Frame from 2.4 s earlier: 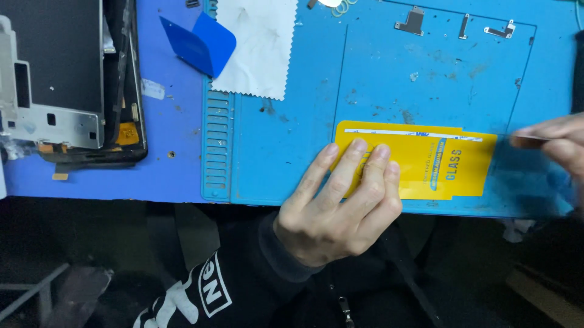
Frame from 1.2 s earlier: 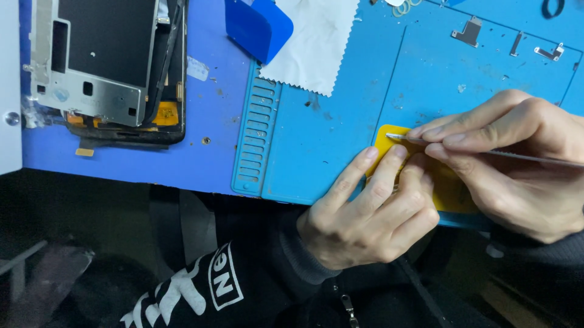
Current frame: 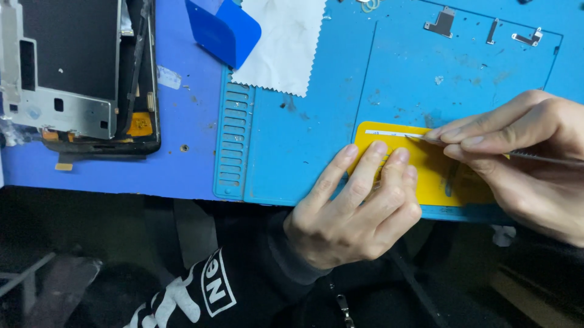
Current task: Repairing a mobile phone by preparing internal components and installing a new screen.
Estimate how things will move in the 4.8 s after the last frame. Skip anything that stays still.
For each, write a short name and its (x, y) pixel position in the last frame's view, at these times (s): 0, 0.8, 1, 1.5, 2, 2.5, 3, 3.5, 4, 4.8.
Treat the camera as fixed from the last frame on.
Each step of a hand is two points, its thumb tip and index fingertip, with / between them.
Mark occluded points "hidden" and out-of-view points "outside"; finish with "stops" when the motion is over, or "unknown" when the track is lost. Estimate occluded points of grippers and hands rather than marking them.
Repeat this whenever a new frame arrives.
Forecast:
thin metal cutting blade: (513, 155) (542, 159) (548, 162) (561, 167) (562, 169) (561, 170) (566, 170) (557, 167) outside outside
yellow screen protector sleeve: (433, 166) (433, 166) (433, 166) (433, 166) (433, 166) (433, 166) (433, 166) (443, 171) (443, 147) (428, 132)
left hand: (404, 179)/(400, 178) (405, 183)/(402, 175) (398, 183)/(399, 176) (398, 184)/(400, 175) (398, 184)/(400, 175) (397, 184)/(404, 174) (396, 186)/(404, 176) (399, 187)/(409, 176) (412, 177)/(437, 154) (395, 164)/(434, 138)
right hand: (463, 149)/(480, 141) (493, 151)/(512, 146) (500, 152)/(512, 153) (507, 156)/(521, 153) (514, 160)/(515, 164) (523, 167)/(514, 163) (538, 169)/(544, 162) (569, 163)/(560, 160) (579, 161)/outside outside

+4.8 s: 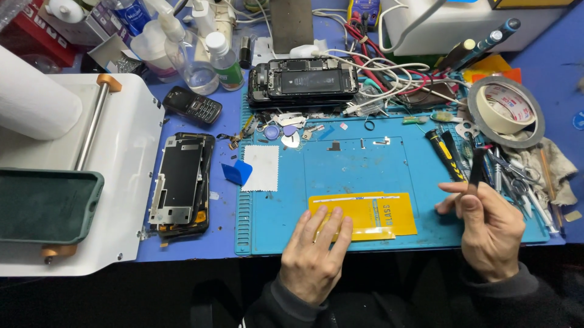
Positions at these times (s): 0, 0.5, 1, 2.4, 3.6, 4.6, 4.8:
thin metal cutting blade: (476, 171) (499, 160) (542, 133) hidden hidden hidden hidden
black curved tweezers: hidden hidden hidden hidden (492, 232) (482, 214) (479, 224)
left hand: (335, 240)/(345, 218) (334, 240)/(345, 217) (333, 239)/(349, 215) (336, 242)/(358, 219) (340, 253)/(346, 233) (377, 298)/(372, 255) (394, 281)/(400, 254)
right hand: (460, 193)/(448, 183) (510, 184)/(505, 180) (556, 160)/(550, 141) (491, 173)/(509, 166) (441, 218)/(455, 207) (424, 208)/(436, 207) (431, 208)/(444, 203)

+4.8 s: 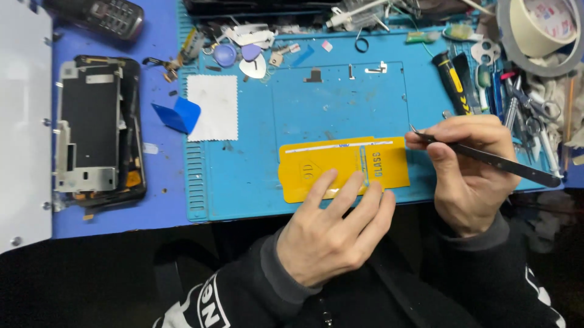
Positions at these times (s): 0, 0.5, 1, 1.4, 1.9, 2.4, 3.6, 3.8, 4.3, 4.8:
black curved tweezers: (486, 159) (464, 174) (444, 171) (440, 172) (437, 171) (440, 172) (440, 173) (438, 174) (440, 176) (442, 180)
left hand: (375, 219)/(387, 191) (381, 183)/(392, 153) (378, 169)/(385, 145) (379, 164)/(384, 140) (381, 167)/(383, 142) (381, 167)/(384, 142) (383, 169)/(385, 144) (384, 170)/(385, 145) (380, 170)/(383, 146) (381, 174)/(383, 149)
right hand: (431, 138)/(449, 132) (423, 149)/(447, 143) (412, 152)/(428, 146) (409, 156)/(424, 150) (410, 152)/(422, 151) (412, 152)/(425, 151) (413, 152)/(419, 149) (414, 155)/(417, 150) (420, 153)/(421, 149) (435, 155)/(420, 148)

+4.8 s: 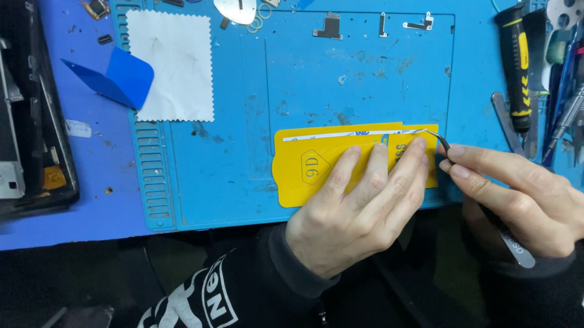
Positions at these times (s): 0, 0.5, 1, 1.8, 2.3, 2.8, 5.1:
black curved tweezers: (484, 205) (469, 215) (452, 188) (442, 164) (426, 151) (428, 149) hidden
thin adhesive tape strip: (354, 134) (352, 135) (344, 142) (343, 149) (333, 150) (323, 151) hidden
left hand: (405, 190)/(414, 156) (400, 197)/(409, 162) (394, 204)/(404, 164) (391, 207)/(401, 166) (391, 204)/(400, 166) (390, 202)/(397, 163) (392, 195)/(399, 166)
right hand: (479, 167)/(464, 159) (461, 191)/(445, 170) (461, 211)/(433, 184) (465, 205)/(435, 193) (446, 197)/(421, 196) (432, 199)/(424, 194) unknown

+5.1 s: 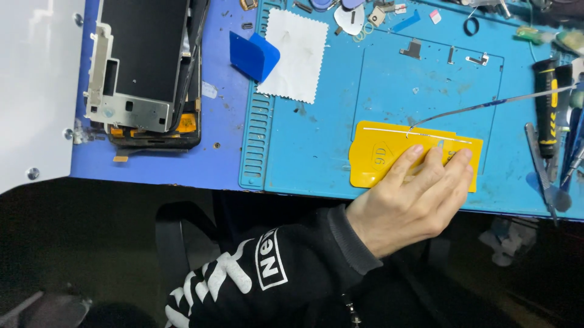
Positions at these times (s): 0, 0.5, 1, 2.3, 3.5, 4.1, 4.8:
thin adhesive tape strip: hidden hidden (501, 108) outside outside outside outside
left hand: (450, 192)/(460, 166) (451, 222)/(452, 211) (411, 166)/(412, 149) outside outside outside outside

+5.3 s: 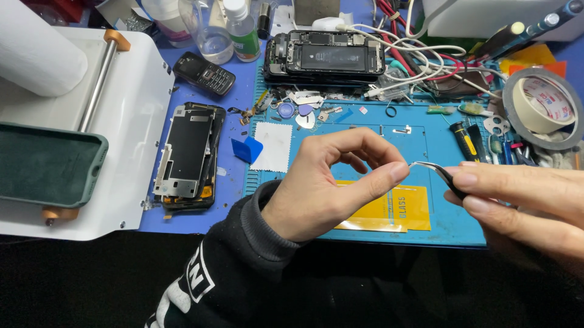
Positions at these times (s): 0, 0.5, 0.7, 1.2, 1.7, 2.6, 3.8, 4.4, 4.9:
black curved tweezers: (455, 187) (495, 189) (505, 189) (480, 211) (472, 211) (472, 211) (472, 211) (472, 211) hidden
thin adhesive tape strip: (410, 166) (400, 150) (406, 156) (400, 145) (420, 155) (420, 157) (404, 171) (400, 173) (401, 164)
left hand: (400, 173)/(398, 168) (386, 168)/(400, 139) (343, 186)/(399, 136) (301, 187)/(386, 137) (332, 201)/(404, 159) (378, 225)/(400, 154) (403, 186)/(392, 174) (387, 173)/(376, 176) (388, 168)/(380, 165)
right hand: (474, 202)/(484, 194) (489, 186)/(519, 162) (488, 200)/(500, 177) (483, 235)/(492, 217) (486, 170)/(481, 144) (433, 161)/(425, 157) (421, 183)/(420, 175) (414, 185)/(415, 177) (414, 175)/(410, 155)

